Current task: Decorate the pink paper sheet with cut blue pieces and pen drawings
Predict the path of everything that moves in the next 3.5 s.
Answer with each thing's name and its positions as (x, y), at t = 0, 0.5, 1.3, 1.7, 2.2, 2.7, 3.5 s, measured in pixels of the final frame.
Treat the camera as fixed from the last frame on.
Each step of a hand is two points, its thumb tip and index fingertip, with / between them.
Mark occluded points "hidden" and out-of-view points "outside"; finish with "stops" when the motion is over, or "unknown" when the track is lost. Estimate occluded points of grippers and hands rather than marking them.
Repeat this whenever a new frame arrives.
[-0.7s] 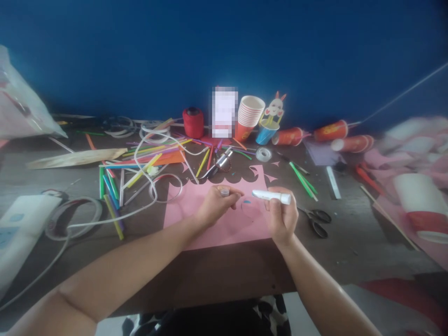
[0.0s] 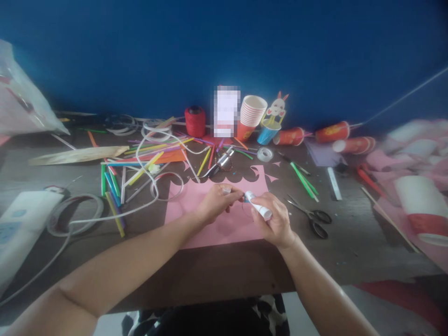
white glue stick: (259, 206) (256, 211) (256, 205) (260, 208) (253, 213) (250, 208) (249, 205)
small glue stick cap: (227, 190) (228, 192) (225, 190) (223, 188) (221, 186) (218, 184) (221, 186)
small blue paper piece: (243, 198) (242, 200) (241, 195) (241, 194) (241, 191) (239, 186) (239, 190)
left hand: (244, 193)/(245, 199) (242, 196)/(243, 200) (241, 193)/(243, 196) (241, 189)/(241, 194) (240, 187)/(240, 191) (237, 184)/(237, 188) (240, 187)/(238, 191)
right hand: (254, 211)/(251, 203) (251, 214)/(245, 207) (252, 210)/(249, 201) (254, 211)/(251, 203) (249, 214)/(243, 205) (247, 212)/(243, 202) (246, 210)/(241, 200)

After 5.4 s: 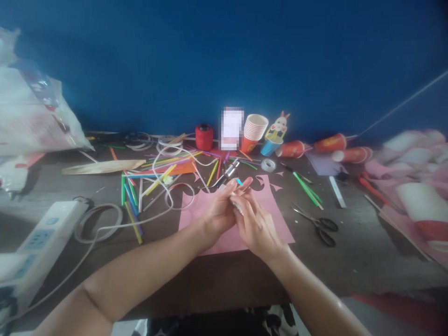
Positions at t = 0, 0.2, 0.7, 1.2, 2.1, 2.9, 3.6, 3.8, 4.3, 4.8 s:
white glue stick: (237, 203) (239, 204) (245, 207) (258, 197) (230, 186) (233, 200) (230, 205) (233, 208) (269, 201) (289, 195)
small glue stick cap: hidden (225, 190) (223, 192) hidden hidden (224, 194) (243, 194) (248, 193) (261, 193) (281, 187)
small blue paper piece: (239, 182) (241, 187) (250, 194) (231, 169) (220, 175) (219, 175) hidden hidden hidden (245, 193)
left hand: (239, 180)/(246, 183) (241, 186)/(241, 190) (246, 191)/(247, 194) (228, 173)/(227, 173) (217, 173)/(217, 175) (218, 172)/(215, 179) (228, 178)/(226, 183) (235, 184)/(234, 187) (236, 183)/(235, 187) (244, 192)/(243, 196)
right hand: (238, 212)/(230, 197) (238, 212)/(236, 194) (244, 212)/(241, 199) (257, 203)/(253, 198) (227, 190)/(227, 188) (234, 207)/(230, 199) (235, 212)/(229, 204) (238, 215)/(234, 209) (272, 207)/(266, 199) (311, 188)/(305, 186)

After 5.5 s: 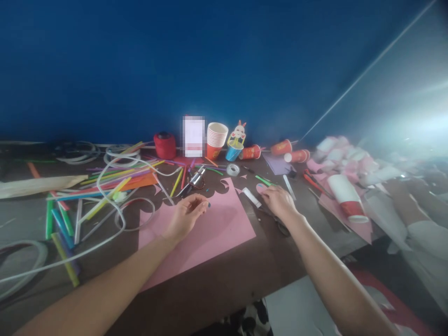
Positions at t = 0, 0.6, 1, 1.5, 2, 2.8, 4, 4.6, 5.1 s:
round pink paper cutout: (262, 189) (262, 192) (265, 193) (226, 208) (215, 211) (229, 205) (225, 212) (213, 210) (227, 204)
left hand: (207, 203)/(206, 207) (208, 204)/(208, 207) (209, 205)/(208, 208) (209, 205)/(209, 209) (208, 203)/(208, 205) (215, 217)/(221, 217) (214, 211)/(212, 216) (208, 203)/(204, 208) (221, 227)/(222, 223)
right hand: (263, 195)/(261, 196) (258, 192)/(263, 191) (262, 195)/(264, 194) (223, 212)/(222, 209) (214, 209)/(213, 209) (228, 204)/(229, 208) (223, 212)/(227, 215) (210, 204)/(210, 207) (227, 202)/(228, 205)

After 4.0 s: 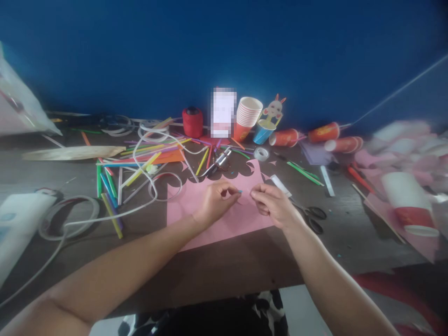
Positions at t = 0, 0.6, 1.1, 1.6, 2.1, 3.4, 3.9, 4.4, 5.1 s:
small blue paper piece: (239, 191) (232, 181) (235, 188) stops
small blue paper piece: hidden hidden (251, 184) (244, 185) stops
round pink paper cutout: (252, 195) (239, 191) (252, 188) (244, 189) stops
large pink paper sheet: (222, 210) (222, 210) (219, 206) (218, 202) stops
left hand: (239, 193)/(237, 197) (234, 183)/(229, 187) (245, 210)/(246, 206) (246, 221)/(246, 205) (245, 219)/(247, 204) (246, 220)/(248, 202) (246, 220)/(248, 202) (246, 218)/(251, 198) (247, 218)/(250, 196)
right hand: (249, 195)/(253, 198) (236, 185)/(236, 187) (253, 185)/(253, 188) (249, 185)/(250, 189) stops

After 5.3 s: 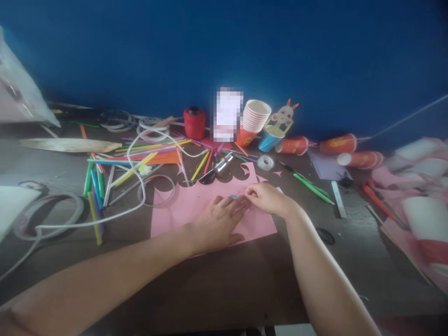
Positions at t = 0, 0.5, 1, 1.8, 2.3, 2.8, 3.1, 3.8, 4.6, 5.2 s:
left hand: (244, 237)/(248, 209) (244, 239)/(246, 212) (243, 238)/(245, 212) (243, 239)/(244, 211) (244, 239)/(244, 211) (245, 239)/(244, 211) (245, 238)/(245, 210) (243, 239)/(242, 215) (238, 239)/(238, 221) (240, 238)/(242, 222)
right hand: (248, 197)/(248, 202) (247, 197)/(248, 201) (246, 196)/(249, 202) (246, 196)/(248, 202) (246, 197)/(248, 202) (250, 199)/(249, 202) (252, 200)/(247, 198) (252, 202)/(245, 199) (255, 197)/(245, 195) (244, 199)/(235, 199)

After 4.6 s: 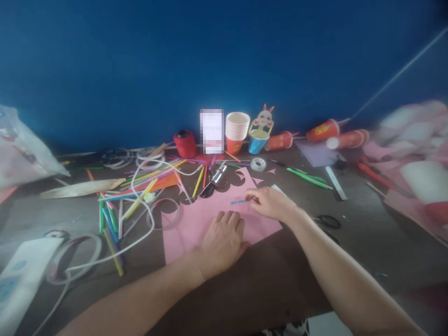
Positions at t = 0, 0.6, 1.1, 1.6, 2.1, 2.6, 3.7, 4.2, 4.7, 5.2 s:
white marker pen: (336, 182) (336, 182) (336, 182) (336, 182) (336, 182) (336, 182) (330, 181) (309, 185) (271, 193) (301, 181)
left hand: (247, 244)/(243, 226) (248, 242)/(247, 227) (243, 234)/(241, 223) (245, 232)/(241, 218) (245, 232)/(239, 222) (242, 234)/(239, 221) (245, 234)/(240, 224) (244, 235)/(238, 227) (247, 238)/(239, 222) (233, 215)/(229, 228)
right hand: (255, 200)/(246, 200) (245, 204)/(237, 206) (323, 180)/(315, 175) (320, 213)/(318, 215) (314, 183)/(309, 182) (282, 176)/(277, 176) (334, 189)/(333, 184) unknown

